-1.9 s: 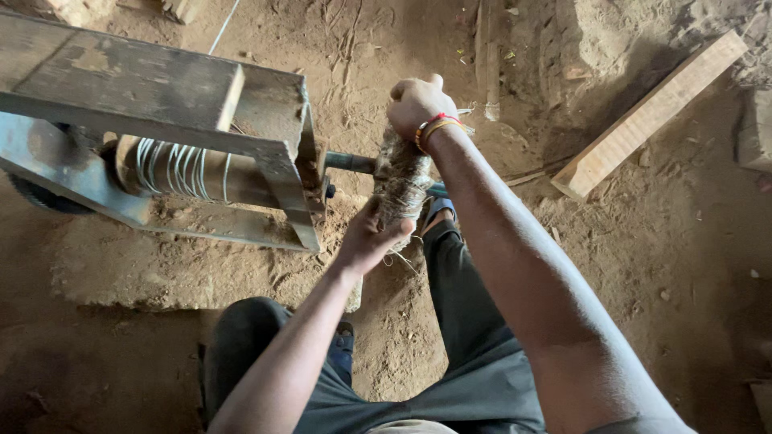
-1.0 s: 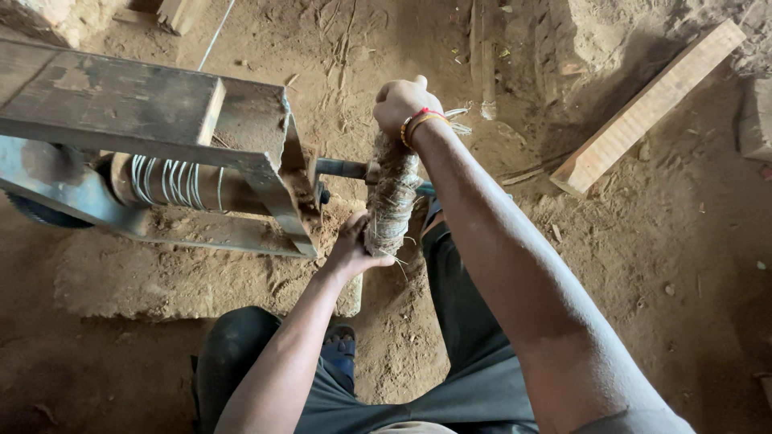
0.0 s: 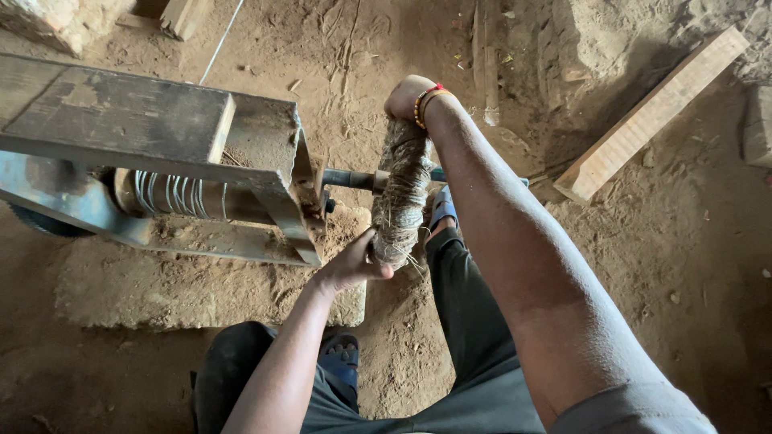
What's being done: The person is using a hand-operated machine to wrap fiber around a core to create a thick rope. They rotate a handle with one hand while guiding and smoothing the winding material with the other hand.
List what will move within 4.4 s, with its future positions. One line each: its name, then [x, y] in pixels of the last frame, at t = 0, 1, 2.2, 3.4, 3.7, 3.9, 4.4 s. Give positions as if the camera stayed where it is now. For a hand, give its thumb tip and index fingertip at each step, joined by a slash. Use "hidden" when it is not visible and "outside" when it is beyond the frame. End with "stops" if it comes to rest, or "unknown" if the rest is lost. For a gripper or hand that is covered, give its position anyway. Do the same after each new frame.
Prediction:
left hand: [385, 269]/[384, 225] [393, 262]/[400, 217] [401, 267]/[385, 221] [410, 277]/[400, 236] [398, 281]/[367, 219] [402, 275]/[372, 216] [406, 277]/[393, 224]
right hand: [407, 118]/[402, 115] [434, 179]/[458, 156] [434, 111]/[461, 122] [441, 87]/[463, 102] stops

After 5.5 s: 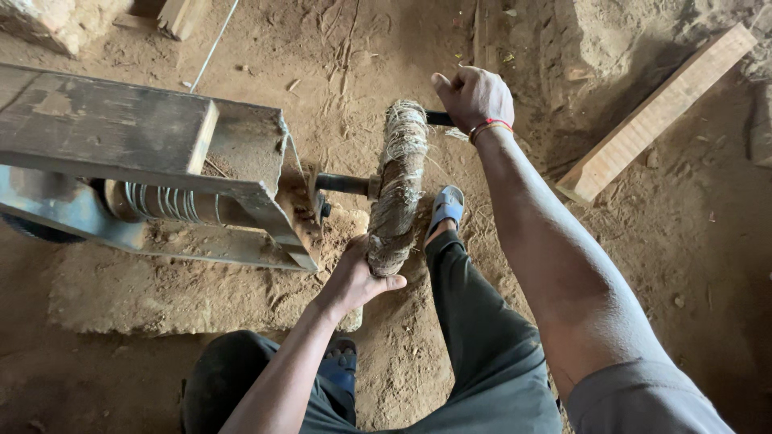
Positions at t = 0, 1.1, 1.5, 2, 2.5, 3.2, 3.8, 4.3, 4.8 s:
twine-wrapped hand wheel with crank handle: [398, 187] [396, 188] [400, 181] [399, 181] [405, 173] [395, 193] [396, 192] [400, 185] [400, 184]
left hand: [407, 281]/[398, 242] [408, 271]/[396, 244] [414, 245]/[408, 230] [409, 252]/[358, 198] [437, 187]/[409, 115] [409, 165]/[408, 101] [419, 148]/[406, 103] [422, 132]/[414, 123] [424, 125]/[412, 116]
right hand: [435, 79]/[454, 94] [437, 110]/[452, 118] [437, 109]/[448, 119] [437, 109]/[445, 119] [427, 117]/[438, 119] [424, 135]/[436, 118] [426, 137]/[434, 130] [420, 146]/[428, 137] [418, 153]/[428, 146]

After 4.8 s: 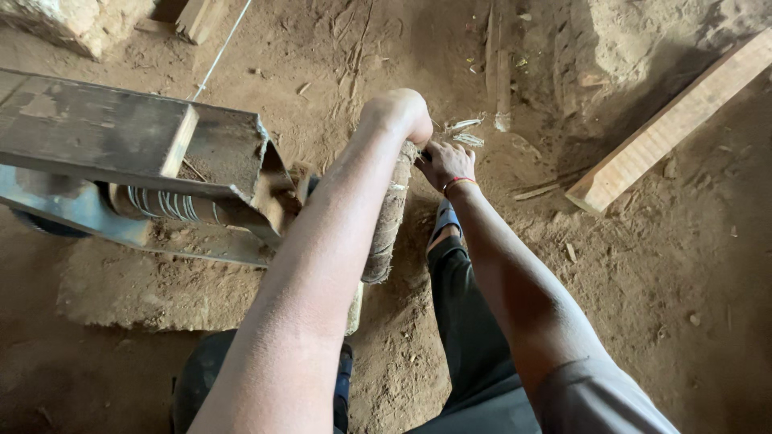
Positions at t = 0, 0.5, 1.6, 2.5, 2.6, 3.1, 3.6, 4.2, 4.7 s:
left hand: [413, 136]/[403, 127] [402, 199]/[398, 140] [403, 161]/[394, 112] [409, 125]/[408, 119] [410, 123]/[404, 116] [396, 198]/[385, 140] [392, 222]/[380, 172] [396, 186]/[384, 122] [398, 176]/[381, 117]
right hand: [414, 163]/[426, 156] [414, 160]/[424, 156] [405, 190]/[418, 186] [402, 214]/[415, 211] [402, 215]/[415, 212] [407, 217]/[412, 209] [404, 234]/[409, 227] [395, 251]/[409, 246] [394, 253]/[406, 245]

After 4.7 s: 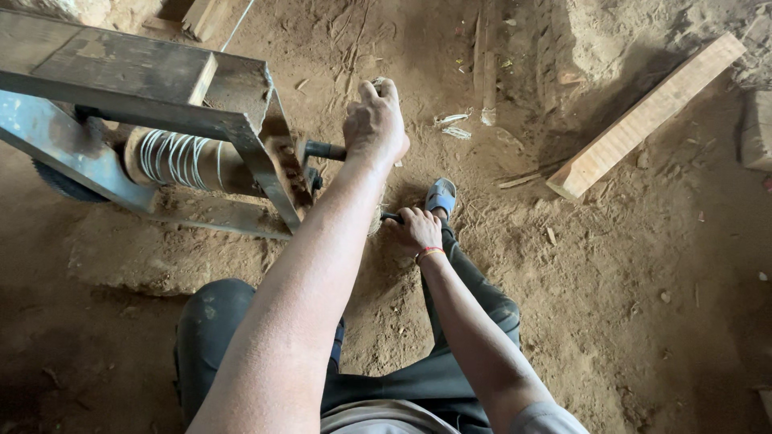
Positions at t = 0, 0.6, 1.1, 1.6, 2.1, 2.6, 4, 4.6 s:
twine-wrapped hand wheel with crank handle: [378, 164] [379, 161] [384, 157] [392, 156] [390, 153] [372, 150] [374, 161] [375, 160]
left hand: [392, 132]/[377, 79] [391, 126]/[381, 84] [402, 112]/[386, 90] [404, 107]/[393, 94] [401, 102]/[400, 104] [345, 165]/[350, 171] [374, 245]/[371, 218] [377, 245]/[372, 211]
right hand: [388, 221]/[399, 216] [388, 229]/[399, 222] [392, 233]/[403, 223] [387, 192]/[417, 150] [349, 168]/[409, 109] [355, 161]/[405, 105] [361, 132]/[404, 82] [364, 121]/[404, 77]

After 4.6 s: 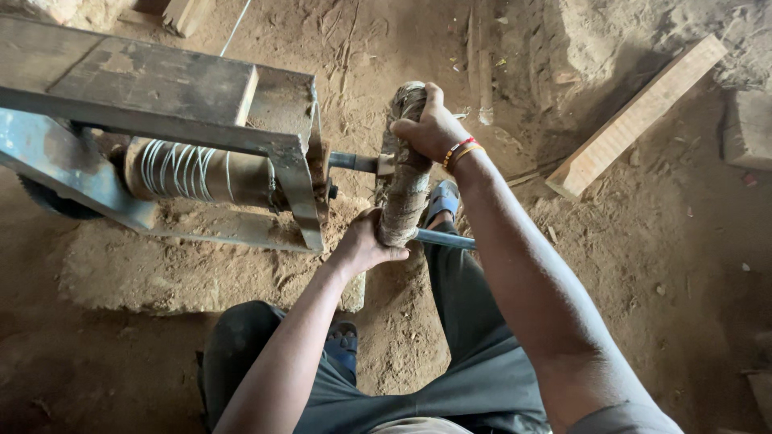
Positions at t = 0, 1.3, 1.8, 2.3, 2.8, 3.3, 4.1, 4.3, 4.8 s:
left hand: [407, 257]/[396, 220] [407, 255]/[404, 220] [413, 257]/[408, 205] [407, 247]/[402, 212] [412, 244]/[404, 215] [415, 225]/[401, 208] [380, 211]/[378, 194] [375, 211]/[381, 192] [374, 209]/[385, 203]
right hand: [397, 129]/[435, 82] [395, 111]/[422, 90] [395, 106]/[403, 109] [394, 103]/[406, 102] [393, 151]/[420, 94] [399, 127]/[417, 83] [396, 121]/[418, 78] [395, 121]/[416, 78] [401, 114]/[415, 81]

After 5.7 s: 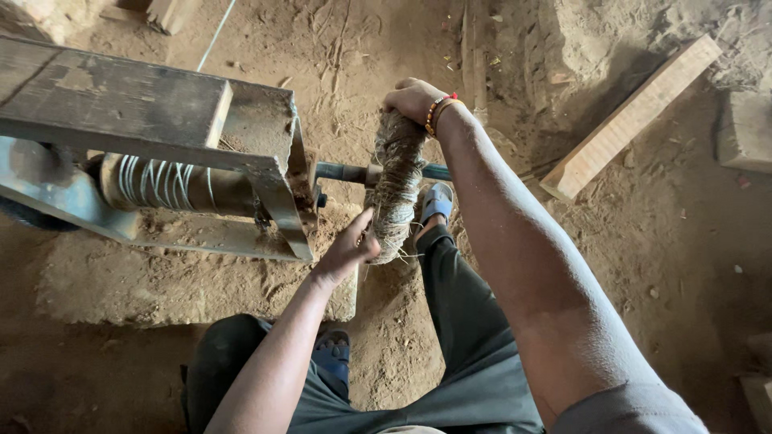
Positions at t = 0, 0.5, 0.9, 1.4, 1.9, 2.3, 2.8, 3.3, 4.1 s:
left hand: [370, 241]/[368, 205] [375, 250]/[369, 210] [378, 236]/[384, 213] [379, 228]/[387, 218] [379, 216]/[386, 220] [391, 241]/[389, 223] [392, 273]/[374, 216] [394, 272]/[389, 226] [404, 263]/[396, 234]
right hand: [385, 106]/[388, 106] [387, 100]/[389, 96] [427, 131]/[447, 103] [434, 118]/[451, 124] [435, 103]/[455, 117] [435, 97]/[456, 111] [436, 92]/[454, 106] [433, 85]/[451, 98] [432, 79]/[448, 91]

